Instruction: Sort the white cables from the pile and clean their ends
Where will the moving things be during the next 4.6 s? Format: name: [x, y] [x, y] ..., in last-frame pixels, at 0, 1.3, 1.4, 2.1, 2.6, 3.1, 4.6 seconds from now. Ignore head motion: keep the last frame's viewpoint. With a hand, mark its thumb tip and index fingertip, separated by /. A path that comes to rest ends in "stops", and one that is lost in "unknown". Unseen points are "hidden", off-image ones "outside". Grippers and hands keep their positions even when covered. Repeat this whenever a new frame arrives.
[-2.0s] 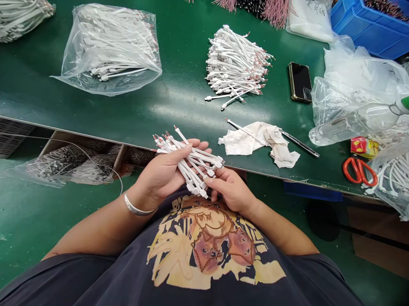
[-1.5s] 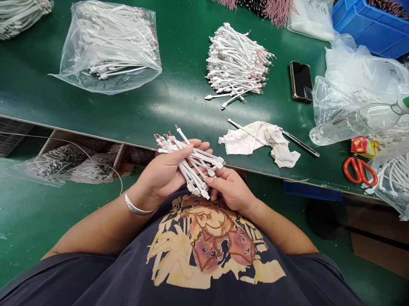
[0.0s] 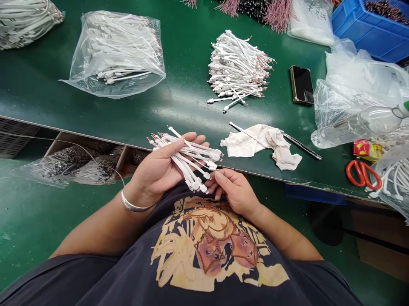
bundle of white cables: [187, 157] [185, 158] [186, 159] [187, 158] [185, 158] [185, 153] [204, 71]
left hand: [185, 141]/[195, 135] [185, 142]/[193, 136] [185, 142]/[194, 136] [184, 142]/[194, 136] [182, 141]/[193, 135] [182, 136]/[191, 131] [203, 44]/[217, 35]
right hand: [216, 175]/[209, 180] [228, 158]/[213, 167] [225, 158]/[212, 168] [216, 171]/[209, 181] [209, 175]/[207, 183] [206, 182]/[204, 189] [223, 109]/[215, 118]

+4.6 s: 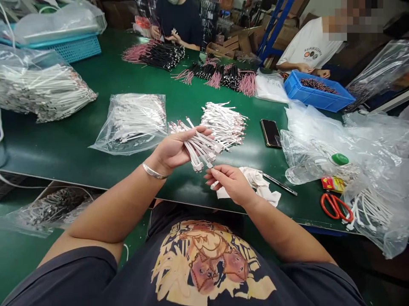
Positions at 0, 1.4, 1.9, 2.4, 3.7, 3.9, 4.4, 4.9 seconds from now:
bundle of white cables: [198, 144] [216, 143] stops
left hand: [197, 131]/[205, 126] [211, 129]/[218, 125] [212, 130]/[219, 126] [212, 131]/[219, 127] [209, 129]/[217, 122] stops
right hand: [212, 169]/[207, 173] [218, 157]/[214, 158] [221, 158]/[216, 160] [220, 161]/[214, 163] [214, 164]/[210, 169] [216, 165]/[212, 170] [219, 160]/[214, 165] [213, 165]/[211, 168]

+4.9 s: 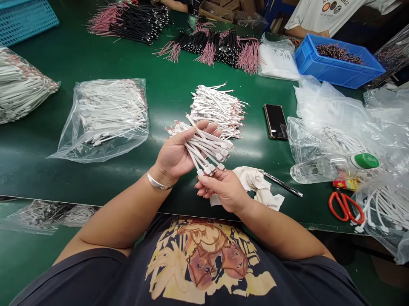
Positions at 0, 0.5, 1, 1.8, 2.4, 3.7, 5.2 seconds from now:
bundle of white cables: [203, 146] [183, 137] [185, 218] [180, 217] [183, 221] [185, 224] [187, 219]
left hand: [196, 128]/[207, 121] [190, 125]/[205, 123] [188, 234]/[207, 223] [153, 247]/[163, 236] [180, 231]/[181, 232] [185, 232]/[189, 233] [171, 225]/[172, 222]
right hand: [200, 178]/[199, 179] [196, 196]/[197, 195] [199, 249]/[183, 240] [173, 247]/[167, 236] [176, 252]/[172, 243] [180, 247]/[177, 242] [184, 237]/[181, 241]

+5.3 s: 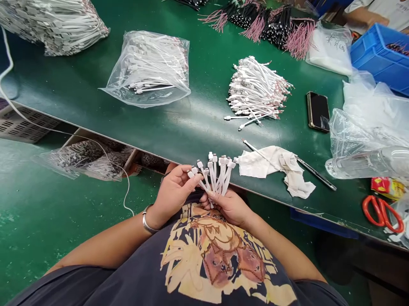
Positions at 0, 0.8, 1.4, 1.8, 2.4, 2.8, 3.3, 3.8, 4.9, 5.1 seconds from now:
pair of white cables: hidden hidden hidden [201, 131] [188, 128] stops
left hand: [201, 177]/[198, 170] [204, 172]/[207, 159] [209, 155]/[208, 157] [186, 105]/[191, 112] unknown
right hand: [209, 192]/[204, 197] [212, 192]/[207, 200] [215, 192]/[204, 188] [216, 193]/[204, 188] [215, 192]/[204, 188] [211, 194]/[204, 191] [211, 192]/[204, 193] [212, 196]/[204, 197] [213, 193]/[204, 199] [212, 197]/[201, 201]

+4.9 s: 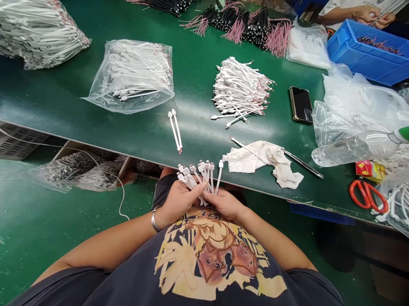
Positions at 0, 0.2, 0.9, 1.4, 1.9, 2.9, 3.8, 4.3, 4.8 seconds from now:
bundle of white cables: [201, 179] [199, 179] [200, 182] [200, 182] [199, 182] [201, 184] [202, 186] [203, 198] [198, 187]
left hand: [207, 184]/[205, 191] [207, 181]/[205, 187] [203, 180]/[206, 180] [205, 181]/[204, 177] [204, 178]/[207, 180] [211, 184]/[208, 181] [215, 193]/[220, 188] [215, 217]/[227, 220] [212, 189]/[213, 188]
right hand: [204, 192]/[195, 199] [202, 196]/[193, 202] [204, 195]/[193, 203] [205, 195]/[192, 203] [206, 195]/[192, 205] [207, 195]/[197, 205] [204, 199]/[190, 199] [204, 213]/[189, 212] [198, 215]/[192, 217]

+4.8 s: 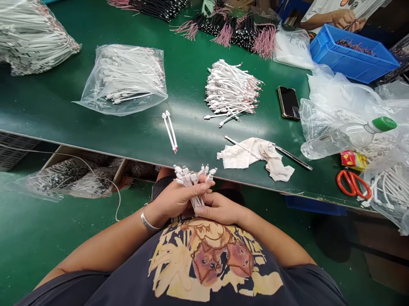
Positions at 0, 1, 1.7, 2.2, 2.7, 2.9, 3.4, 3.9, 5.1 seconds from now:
bundle of white cables: [194, 184] [179, 182] [184, 178] [185, 180] [187, 182] [186, 182] [185, 180] [180, 169] hidden
thin metal blade tool: [293, 157] [293, 157] [282, 145] [287, 146] [212, 173] [210, 173] [214, 173] [219, 173] [230, 188]
left hand: [208, 185]/[209, 184] [195, 173]/[201, 174] [201, 171]/[204, 171] [200, 173]/[205, 173] [203, 176]/[205, 177] [202, 176]/[204, 177] [203, 177]/[204, 178] [192, 179]/[183, 147] [181, 101]/[188, 94]
right hand: [196, 211]/[190, 215] [237, 138]/[236, 141] [285, 146]/[281, 146] [290, 151]/[287, 146] [219, 180]/[211, 168] [217, 180]/[208, 167] [220, 177]/[211, 169] [224, 179]/[214, 171] [232, 192]/[220, 190]

